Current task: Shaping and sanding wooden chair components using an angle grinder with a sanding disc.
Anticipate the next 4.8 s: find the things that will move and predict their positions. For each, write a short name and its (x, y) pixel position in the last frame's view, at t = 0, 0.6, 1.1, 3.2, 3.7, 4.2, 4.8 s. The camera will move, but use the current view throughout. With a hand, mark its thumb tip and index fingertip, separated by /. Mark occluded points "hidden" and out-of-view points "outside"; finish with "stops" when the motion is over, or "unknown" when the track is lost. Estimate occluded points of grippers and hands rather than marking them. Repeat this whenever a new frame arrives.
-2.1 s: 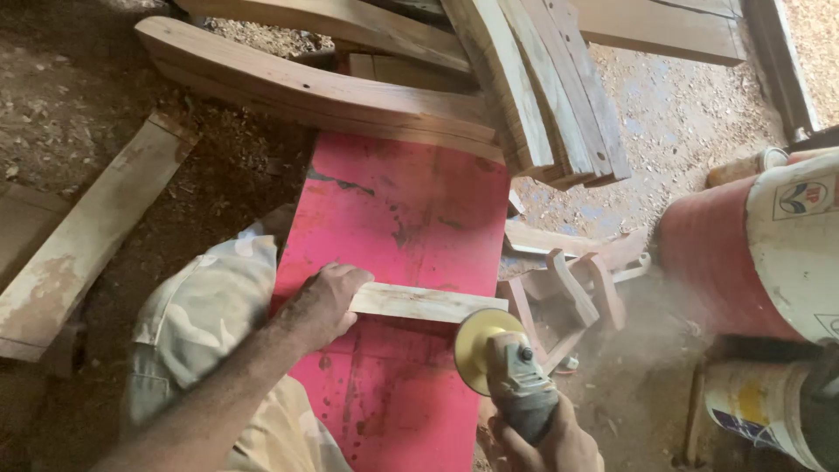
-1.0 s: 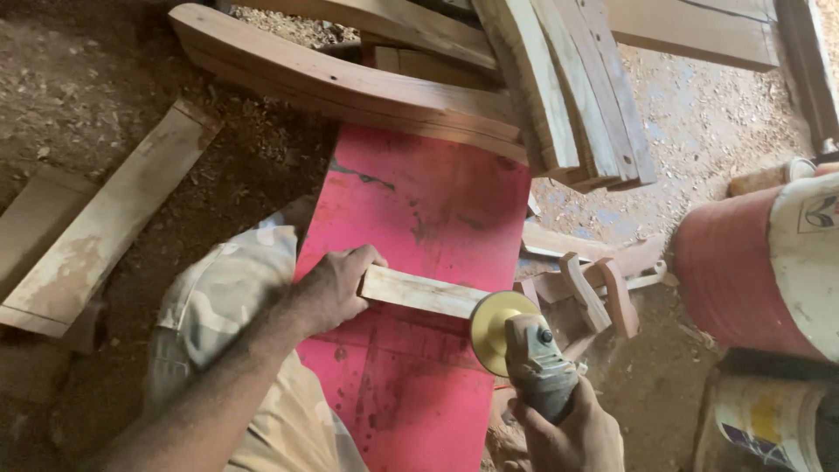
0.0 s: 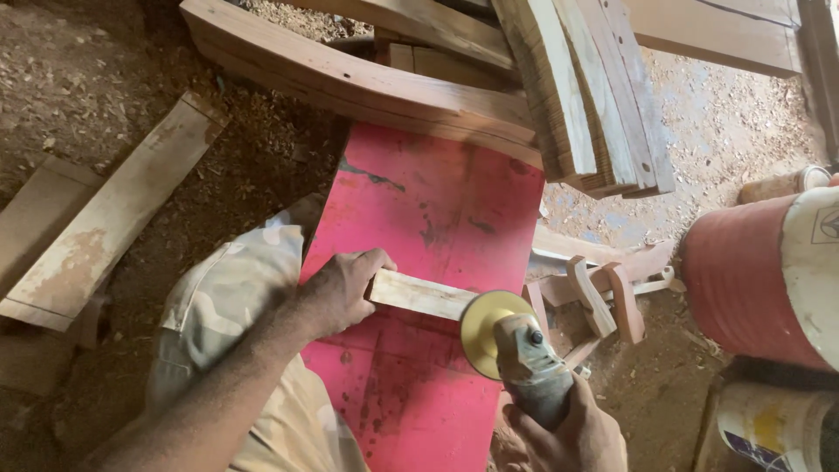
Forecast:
short curved pale wooden piece: (450, 302) (450, 303) (446, 301) outside outside (507, 318) (496, 295)
angle grinder with yellow sanding disc: (530, 363) (529, 358) (525, 352) hidden hidden (600, 429) (609, 441)
right hand: (507, 407)/(556, 376) (509, 397)/(556, 366) (503, 385)/(547, 356) unknown

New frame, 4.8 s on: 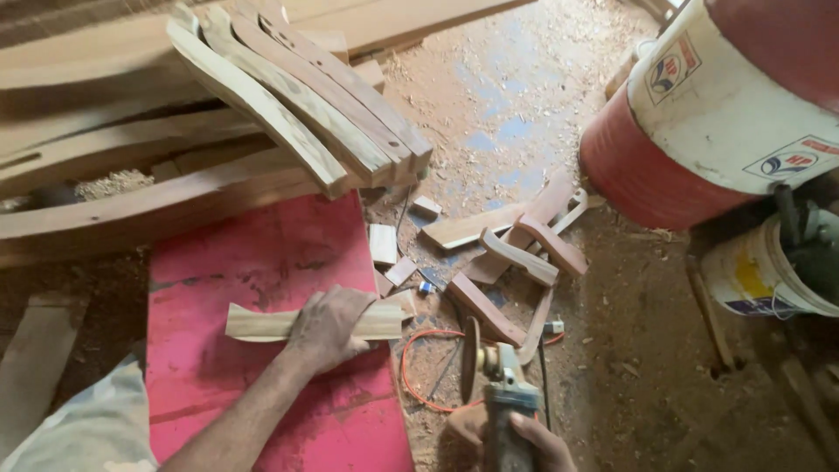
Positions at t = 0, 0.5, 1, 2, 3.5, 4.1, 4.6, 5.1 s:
angle grinder with yellow sanding disc: (507, 393) (454, 409) (453, 392) (469, 408) (429, 385) (434, 373) (435, 363) (437, 378)
left hand: (367, 349)/(373, 295) (366, 352)/(364, 307) (365, 356)/(367, 307) (373, 342)/(372, 297) (334, 335)/(353, 299) (328, 329)/(340, 306) stops
right hand: (518, 415)/(491, 394) (482, 402)/(470, 397) (472, 393)/(444, 399) (485, 413)/(455, 422) (449, 379)/(418, 417) (452, 372)/(423, 399) (451, 363)/(424, 386) (453, 378)/(425, 403)

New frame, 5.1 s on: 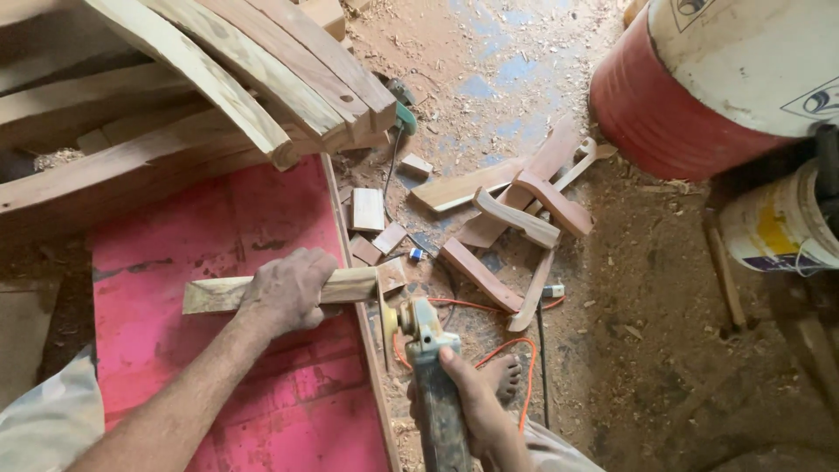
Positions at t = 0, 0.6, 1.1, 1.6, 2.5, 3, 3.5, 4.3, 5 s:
short curved pale wooden piece: (281, 291) (287, 290) (284, 287) (268, 299) (274, 315) (280, 322) (266, 323) (275, 308) (267, 302)
angle grinder with yellow sanding disc: (431, 349) (449, 345) (437, 352) (451, 369) (448, 387) (436, 327) (454, 386) (434, 390) (488, 390)
left hand: (313, 306)/(324, 275) (318, 304)/(332, 271) (319, 300)/(338, 261) (322, 331)/(325, 267) (319, 323)/(333, 270) (319, 333)/(328, 289) (310, 347)/(330, 292) (309, 332)/(321, 276) (330, 319)/(366, 272)
right hand: (448, 349)/(420, 374) (459, 347)/(442, 373) (447, 358)/(431, 368) (462, 371)/(443, 370) (461, 399)/(433, 403) (445, 327)/(433, 352) (464, 393)/(449, 385) (441, 392)/(431, 383) (502, 397)/(470, 419)

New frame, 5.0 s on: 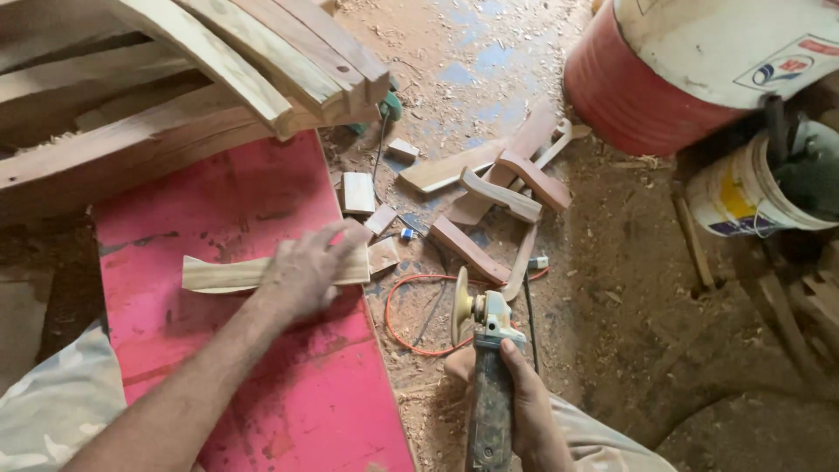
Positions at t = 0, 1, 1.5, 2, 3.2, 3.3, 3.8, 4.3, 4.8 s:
short curved pale wooden piece: (277, 271) (253, 308) (196, 242) (53, 280) (83, 259) (82, 259) (75, 258) (63, 254) (64, 263)
angle grinder with yellow sanding disc: (494, 341) (525, 323) (498, 327) (323, 356) (290, 339) (279, 340) (283, 342) (270, 337) (306, 342)
left hand: (338, 287)/(371, 239) (236, 312)/(202, 254) (227, 243)/(197, 233) (58, 269)/(34, 238) (106, 256)/(74, 215) (108, 257)/(75, 214) (91, 245)/(57, 208) (83, 250)/(54, 209) (61, 241)/(56, 224)
right hand: (508, 345)/(479, 369) (541, 337)/(512, 333) (493, 356)/(487, 338) (311, 425)/(364, 346) (270, 398)/(321, 318) (260, 397)/(314, 319) (264, 400)/(310, 323) (253, 396)/(296, 304) (289, 396)/(327, 331)

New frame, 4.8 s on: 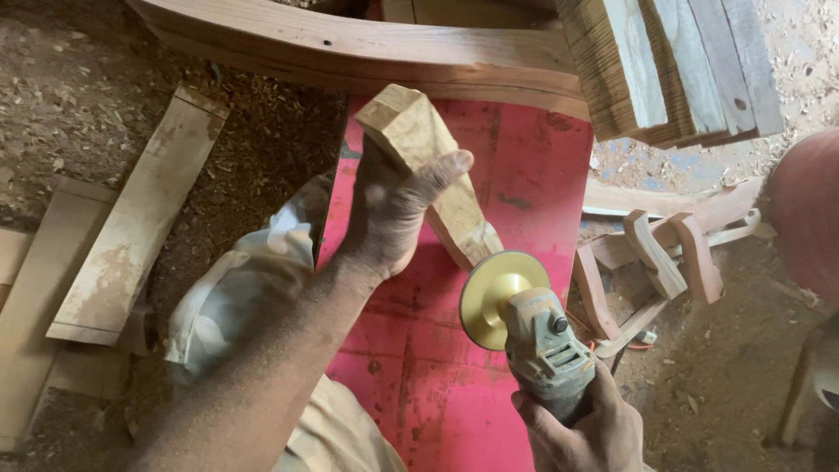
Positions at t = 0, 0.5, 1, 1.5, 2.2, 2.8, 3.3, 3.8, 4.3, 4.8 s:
short curved pale wooden piece: (430, 177) (448, 185) (429, 181) (437, 192) (434, 184) (458, 180) (461, 180) (474, 175) (475, 183) (453, 174)
angle grinder with yellow sanding disc: (544, 349) (549, 341) (547, 345) (570, 360) (544, 355) (563, 340) (563, 337) (582, 330) (579, 327) (571, 329)
left hand: (459, 162)/(432, 128) (500, 220)/(449, 136) (470, 189)/(431, 122) (475, 198)/(437, 124) (473, 192)/(434, 126) (504, 203)/(462, 121) (496, 190)/(457, 114) (508, 186)/(470, 106) (516, 199)/(476, 120) (468, 161)/(431, 90)
right hand: (517, 395)/(564, 348) (528, 402)/(591, 324) (518, 400)/(573, 336) (547, 415)/(584, 364) (516, 407)/(570, 342) (538, 395)/(599, 329) (538, 380)/(591, 322) (564, 380)/(604, 327) (556, 372)/(610, 313) (551, 368)/(588, 318)

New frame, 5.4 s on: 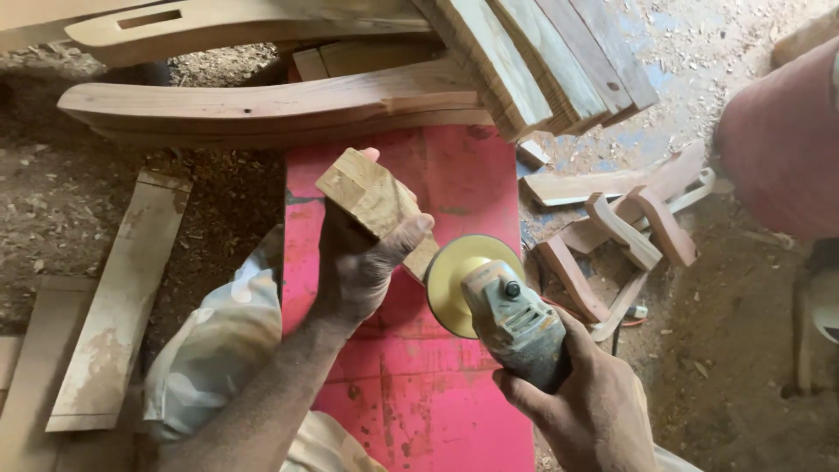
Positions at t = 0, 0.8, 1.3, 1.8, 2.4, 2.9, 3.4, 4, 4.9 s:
short curved pale wooden piece: (380, 211) (353, 206) (352, 208) (342, 194) (357, 208) (350, 241) (380, 237) (359, 238) (353, 216)
angle grinder with yellow sanding disc: (513, 319) (511, 325) (534, 338) (474, 330) (504, 358) (520, 374) (540, 392) (508, 357) (525, 355)
left hand: (423, 226)/(375, 161) (343, 177)/(317, 135) (324, 169)/(304, 136) (354, 186)/(317, 134) (331, 168)/(311, 133) (256, 176)/(311, 155) (375, 242)/(379, 205) (388, 262)/(375, 219) (301, 185)/(328, 177)
right hand: (503, 377)/(544, 303) (495, 368)/(534, 305) (514, 384)/(557, 322) (465, 385)/(503, 310) (497, 409)/(531, 338) unknown

